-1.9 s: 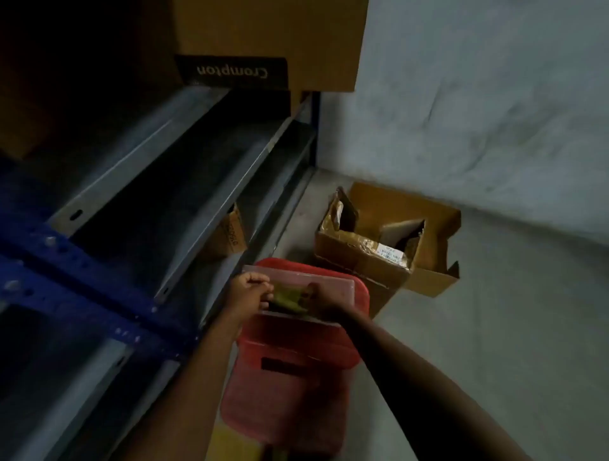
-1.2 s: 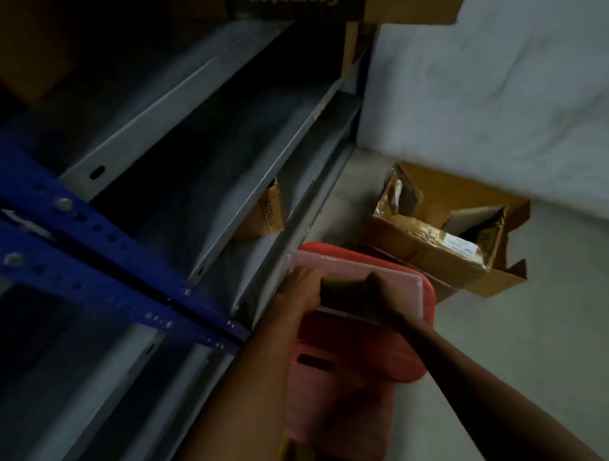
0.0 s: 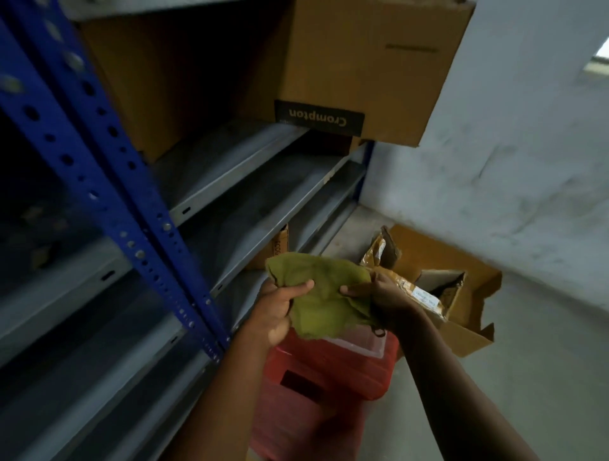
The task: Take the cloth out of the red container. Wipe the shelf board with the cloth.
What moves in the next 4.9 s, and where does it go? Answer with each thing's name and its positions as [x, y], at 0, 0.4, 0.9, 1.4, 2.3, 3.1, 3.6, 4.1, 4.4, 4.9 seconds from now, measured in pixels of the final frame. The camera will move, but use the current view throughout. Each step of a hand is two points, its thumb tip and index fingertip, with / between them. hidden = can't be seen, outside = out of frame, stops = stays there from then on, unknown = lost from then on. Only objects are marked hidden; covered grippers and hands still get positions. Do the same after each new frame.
green cloth: [322, 295] [270, 287] [97, 324] [25, 221] [54, 214] [31, 238] [10, 257] outside outside outside
left hand: [314, 285]/[315, 274] [254, 280]/[239, 268] [48, 352]/[18, 349] outside outside outside outside outside outside outside
right hand: [341, 290]/[334, 280] [291, 286]/[274, 268] [140, 312]/[102, 308] [33, 267]/[0, 228] [35, 226]/[54, 213] [24, 247]/[48, 242] [29, 237]/[23, 246] [19, 300]/outside [23, 285]/outside outside

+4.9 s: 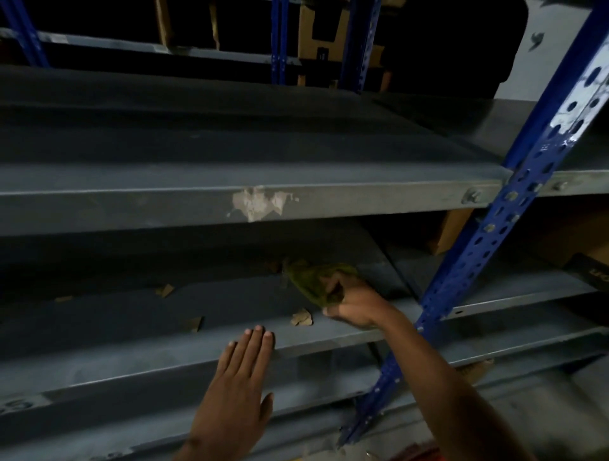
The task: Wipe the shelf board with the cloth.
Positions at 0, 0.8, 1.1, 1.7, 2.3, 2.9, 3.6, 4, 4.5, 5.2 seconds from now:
green cloth: [319, 282] [309, 287] [301, 277] [251, 275] [298, 312] [303, 291] [280, 288] [262, 275] [201, 287] [268, 298]
left hand: [275, 410]/[266, 338] [276, 413]/[265, 341] [273, 410]/[264, 338] [222, 431]/[224, 350] [216, 436]/[224, 350] [220, 441]/[226, 351] [130, 420]/[135, 355] [128, 428]/[134, 354] [135, 421]/[135, 355] [122, 424]/[121, 357]
right hand: [325, 309]/[324, 290] [325, 308]/[305, 278] [313, 293]/[297, 271] [268, 282]/[248, 268] [325, 321]/[299, 311] [320, 303]/[307, 287] [279, 305]/[271, 282] [250, 284]/[249, 258] [200, 298]/[184, 284] [263, 313]/[258, 291]

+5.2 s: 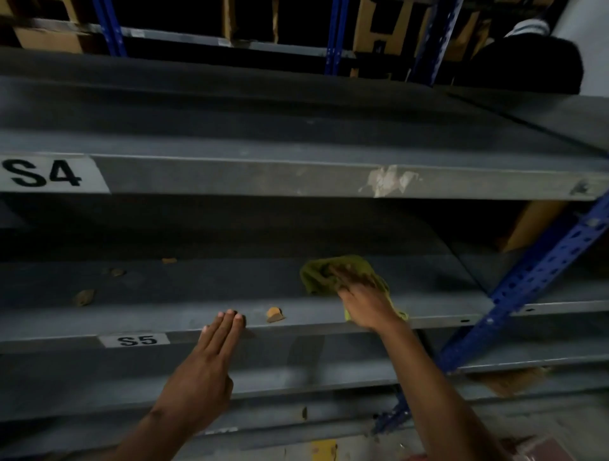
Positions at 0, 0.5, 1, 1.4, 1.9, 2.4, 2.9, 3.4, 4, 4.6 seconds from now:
green cloth: [343, 276] [311, 266] [284, 266] [291, 267] [256, 269] [221, 250] [240, 268] [191, 268] [202, 257] [156, 255]
left hand: [228, 365]/[232, 308] [171, 390]/[191, 317] [169, 365]/[186, 309] [116, 375]/[124, 313] [155, 364]/[152, 315] [124, 358]/[152, 313] [71, 363]/[96, 320] [70, 373]/[95, 323] [4, 371]/[28, 327] [5, 373]/[30, 328]
right hand: [339, 288]/[332, 269] [299, 281]/[293, 254] [273, 281]/[267, 258] [278, 280]/[278, 251] [233, 284]/[244, 256] [210, 257]/[209, 238] [222, 277]/[231, 253] [183, 272]/[180, 249] [177, 263]/[185, 237] [136, 265]/[137, 242]

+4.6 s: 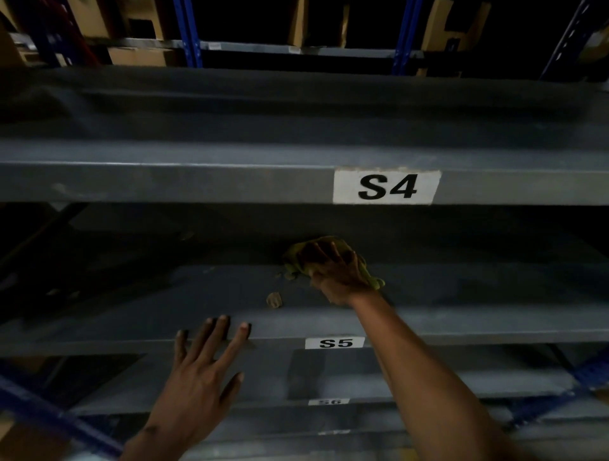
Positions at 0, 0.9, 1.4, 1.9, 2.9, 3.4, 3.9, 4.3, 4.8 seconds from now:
green cloth: [326, 259] [303, 282] [291, 291] [300, 291] [268, 263] [219, 267] [157, 268] [213, 265] [172, 255]
left hand: [242, 370]/[241, 327] [199, 384]/[207, 324] [195, 388]/[207, 325] [191, 388]/[206, 324] [118, 381]/[144, 338] [89, 382]/[114, 337] [36, 382]/[65, 335] [46, 384]/[69, 336] [42, 385]/[69, 337]
right hand: [311, 269]/[304, 246] [300, 287]/[296, 268] [293, 294]/[281, 282] [296, 299]/[293, 282] [251, 256]/[250, 235] [201, 272]/[202, 249] [137, 273]/[142, 261] [187, 274]/[191, 239] [150, 267]/[142, 245]

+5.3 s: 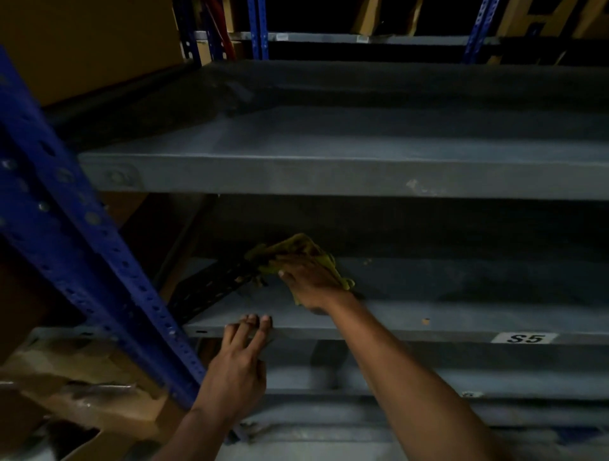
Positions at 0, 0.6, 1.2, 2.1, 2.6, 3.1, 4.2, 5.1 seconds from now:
green cloth: [297, 261] [269, 269] [277, 288] [390, 296] [419, 305] [426, 294] [374, 262] [268, 298]
left hand: [254, 363]/[266, 316] [253, 365]/[267, 319] [215, 354]/[219, 320] [222, 359]/[221, 324] [217, 359]/[215, 330] [216, 363]/[215, 329] [222, 361]/[224, 325] [232, 339]/[227, 324]
right hand: [282, 270]/[275, 258] [253, 289]/[241, 279] [265, 316]/[245, 296] [399, 314]/[381, 307] [418, 326]/[398, 310] [413, 312]/[401, 285] [353, 270]/[352, 249] [260, 296]/[250, 290]

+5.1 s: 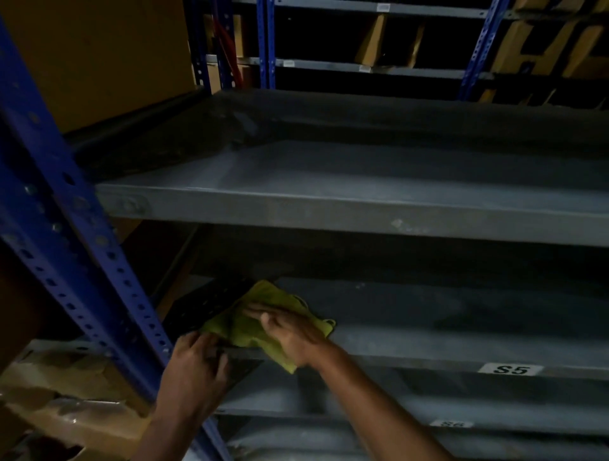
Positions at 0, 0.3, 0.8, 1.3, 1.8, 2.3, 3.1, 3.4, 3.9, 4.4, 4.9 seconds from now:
green cloth: [262, 319] [288, 326] [272, 304] [286, 299] [285, 322] [302, 315] [315, 288] [329, 308] [329, 327] [346, 301] [366, 326]
left hand: [224, 360]/[220, 344] [291, 318]/[272, 305] [292, 305]/[273, 284] [305, 288]/[292, 269] [303, 322]/[292, 303] [325, 315]/[308, 297] [333, 278]/[319, 256] [353, 306]/[334, 281] [356, 320]/[332, 293] [368, 300]/[349, 285] [392, 327]/[373, 302]
right hand: [254, 318]/[245, 311] [305, 292]/[290, 301] [304, 353]/[297, 323] [351, 403]/[358, 343] [395, 366]/[389, 349] [384, 361]/[382, 330] [381, 360]/[379, 331] [384, 357]/[379, 332] [407, 366]/[401, 333] [408, 371]/[399, 339] [416, 366]/[409, 342]

